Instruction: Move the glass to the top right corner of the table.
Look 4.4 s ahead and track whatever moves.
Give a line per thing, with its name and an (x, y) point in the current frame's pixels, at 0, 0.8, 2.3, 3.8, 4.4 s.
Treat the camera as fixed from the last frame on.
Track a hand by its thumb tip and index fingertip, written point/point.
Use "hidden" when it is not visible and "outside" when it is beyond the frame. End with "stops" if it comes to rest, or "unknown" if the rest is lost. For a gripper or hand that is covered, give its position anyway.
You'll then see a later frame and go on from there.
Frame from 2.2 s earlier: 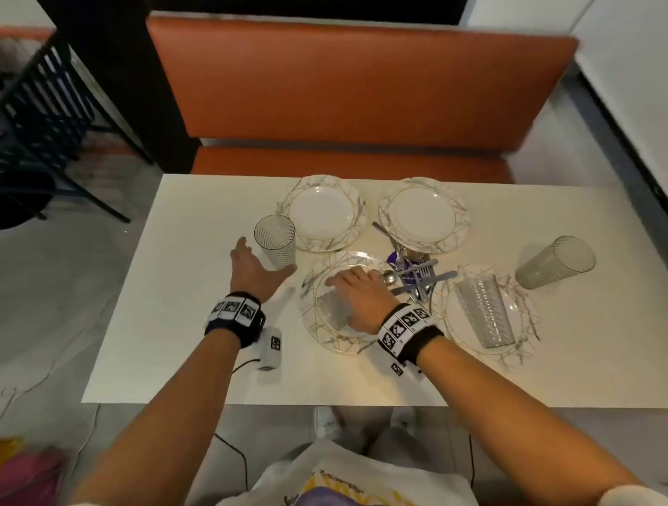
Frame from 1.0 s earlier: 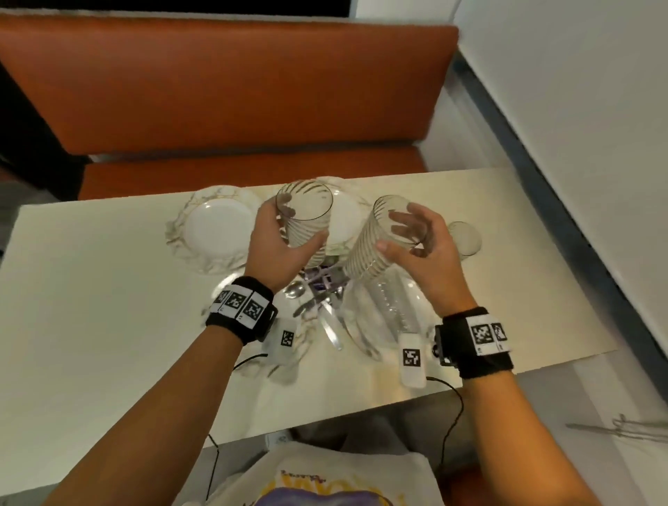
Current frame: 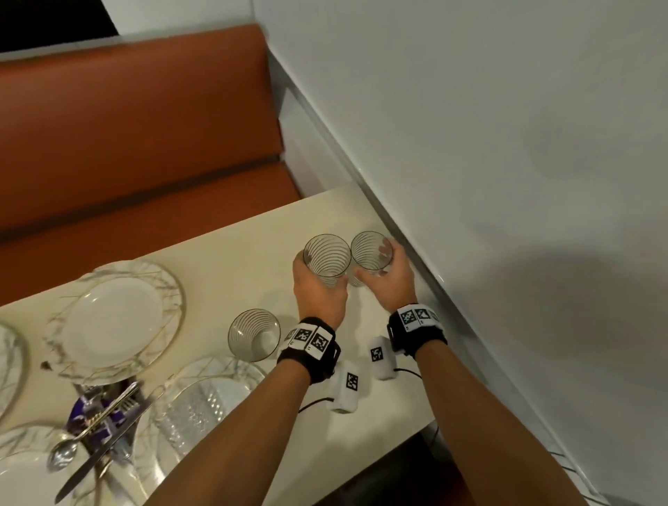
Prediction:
striped drinking glass: (327, 260) (320, 225) stops
striped drinking glass: (371, 254) (362, 209) (356, 213) stops
striped drinking glass: (190, 417) (190, 417) (200, 445) (293, 290) (341, 256)
striped drinking glass: (255, 335) (255, 335) (243, 348) (340, 299) (382, 251)
left hand: (346, 273)/(306, 252) (337, 240)/(296, 226) (195, 412)/(146, 411) (308, 310)/(278, 287) (355, 277)/(324, 256)
right hand: (355, 270)/(384, 243) (346, 230)/(369, 206) (235, 365)/(255, 312) (320, 318)/(351, 297) (363, 271)/(385, 259)

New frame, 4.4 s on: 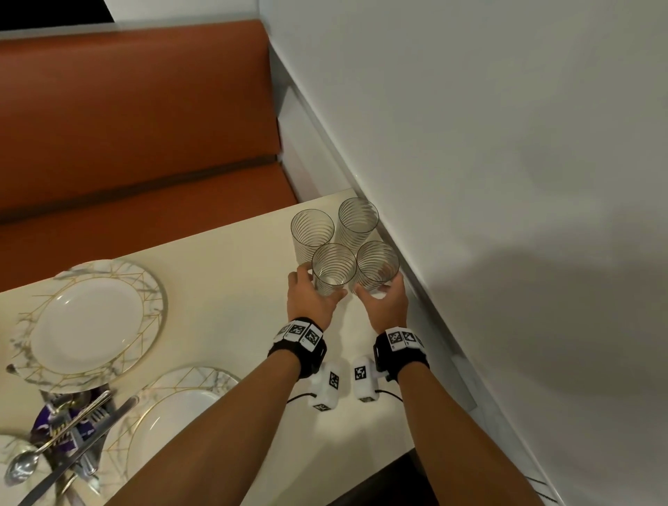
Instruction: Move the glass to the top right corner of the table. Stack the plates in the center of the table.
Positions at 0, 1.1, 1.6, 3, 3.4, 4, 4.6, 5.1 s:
white plate with gold-patterned rim: (172, 428) (172, 428) (172, 428) (91, 399) (28, 430) outside outside outside
white plate with gold-patterned rim: (88, 324) (88, 324) (88, 324) (88, 324) (88, 324) (119, 311) (154, 282) (64, 384)
left hand: (346, 290)/(315, 266) (209, 369)/(216, 363) (32, 460)/(41, 449) outside/(26, 410) outside outside outside outside
right hand: (354, 285)/(378, 272) (283, 357)/(275, 348) (169, 403)/(157, 394) (114, 352)/(109, 351) (88, 381)/(93, 379) (150, 320)/(158, 317) (169, 237)/(164, 229) (94, 348)/(104, 340)

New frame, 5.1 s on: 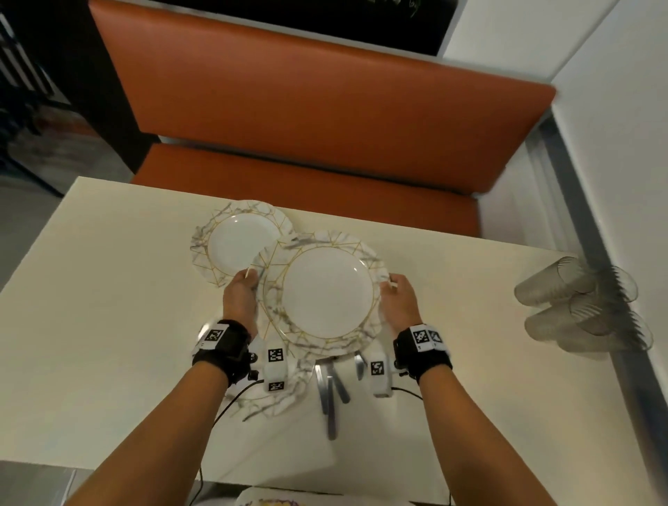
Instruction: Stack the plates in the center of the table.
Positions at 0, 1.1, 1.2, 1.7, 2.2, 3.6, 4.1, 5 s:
white plate with gold-patterned rim: (326, 292) (177, 261) (168, 260) (169, 258) (217, 275) hidden hidden hidden
white plate with gold-patterned rim: (240, 241) (255, 242) (254, 243) (283, 234) (314, 256) (200, 303) (204, 305) (209, 307)
left hand: (255, 272)/(263, 271) (127, 262)/(97, 238) (118, 260)/(88, 236) (119, 255)/(90, 233) (178, 263)/(164, 233) (153, 300)/(135, 288) (157, 301)/(141, 289) (162, 303)/(145, 291)
right hand: (384, 281)/(382, 278) (301, 243)/(302, 236) (292, 240)/(304, 235) (324, 220)/(321, 228) (368, 229)/(361, 226) (291, 338)/(297, 321) (311, 329)/(315, 317) (289, 328)/(305, 315)

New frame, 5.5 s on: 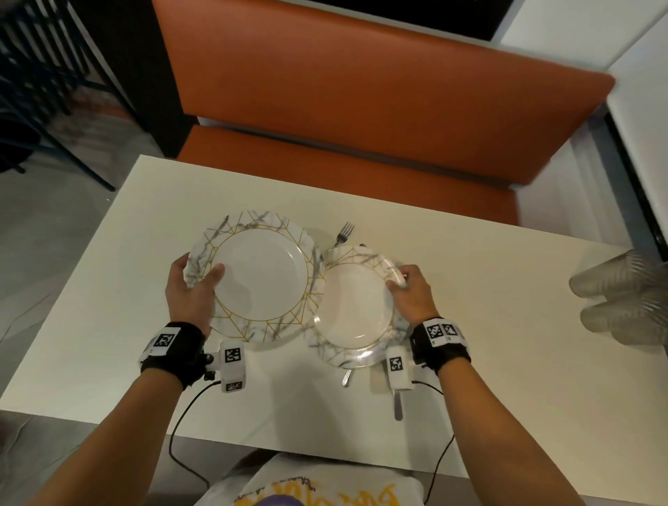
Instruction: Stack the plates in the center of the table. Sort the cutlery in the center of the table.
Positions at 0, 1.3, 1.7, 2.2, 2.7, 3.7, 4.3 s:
white plate with gold-patterned rim: (355, 306) (354, 307) (440, 337) (528, 377) (575, 384) (633, 393) (614, 394)
left hand: (221, 267)/(202, 254) (315, 279)/(305, 268) (409, 309)/(394, 281) (505, 344)/(490, 319) (548, 355)/(539, 327) (534, 339)/(540, 342) (384, 316)/(396, 316)
right hand: (390, 281)/(395, 273) (407, 301)/(413, 284) (483, 347)/(505, 331) (568, 403)/(590, 397) (617, 413)/(632, 410) (616, 396)/(621, 377) (430, 344)/(423, 341)

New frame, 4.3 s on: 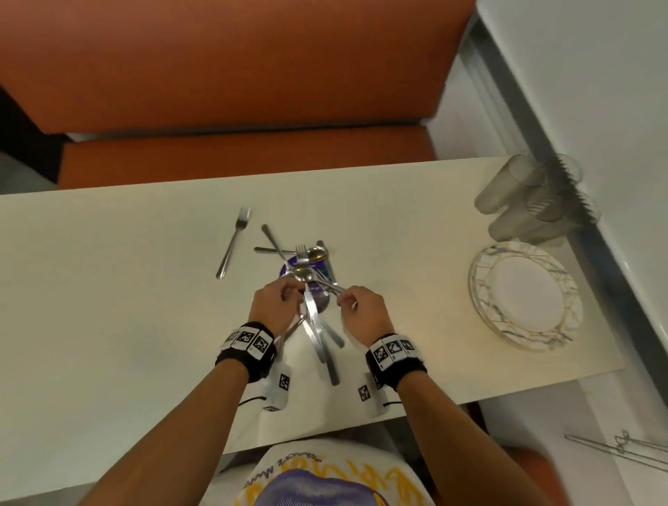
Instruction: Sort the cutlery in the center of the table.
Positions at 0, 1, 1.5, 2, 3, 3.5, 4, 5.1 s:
steel table knife: (324, 344) (304, 315) (254, 280) (220, 294) (221, 299) (222, 292) (254, 288) (249, 292)
steel table knife: hidden hidden hidden hidden (299, 301) (287, 286) (261, 290) (254, 279)
left hand: (293, 292)/(304, 289) (259, 292)/(270, 291) (254, 289)/(270, 299) (217, 303)/(230, 313) (218, 307)/(232, 315) (221, 304)/(236, 308) (253, 291)/(271, 296) (246, 299)/(257, 309)
right hand: (345, 304)/(339, 304) (313, 302)/(310, 309) (289, 271)/(284, 269) (289, 291)/(287, 288) (298, 301)/(303, 301) (285, 286)/(286, 285) (262, 279)/(264, 279) (271, 250)/(267, 254)

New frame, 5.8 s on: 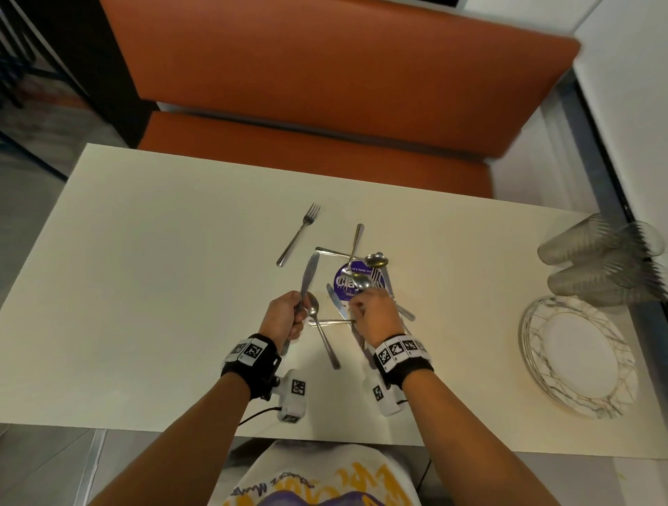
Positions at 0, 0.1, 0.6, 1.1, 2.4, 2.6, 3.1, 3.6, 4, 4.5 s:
steel table knife: (305, 288) (305, 289) (293, 289) (287, 290) (322, 280) (326, 288) (340, 296) (356, 278) (366, 280) (364, 281)
steel table knife: (342, 311) (339, 303) (330, 308) (320, 304) (320, 290) (327, 292) hidden hidden hidden hidden
left hand: (297, 300)/(307, 307) (297, 299)/(307, 307) (285, 301)/(294, 309) (279, 304)/(288, 310) (317, 289)/(331, 295) (320, 291)/(334, 300) (335, 294)/(353, 309) (346, 286)/(356, 303) (361, 291)/(371, 306) (359, 296)/(369, 308)
right hand: (354, 305)/(353, 309) (343, 309)/(347, 312) (334, 314)/(343, 319) (334, 314)/(330, 308) (331, 269)/(335, 266) (343, 253)/(346, 249) (362, 260)/(358, 250) (403, 297)/(400, 290) (389, 320)/(386, 315) (395, 308)/(402, 314)

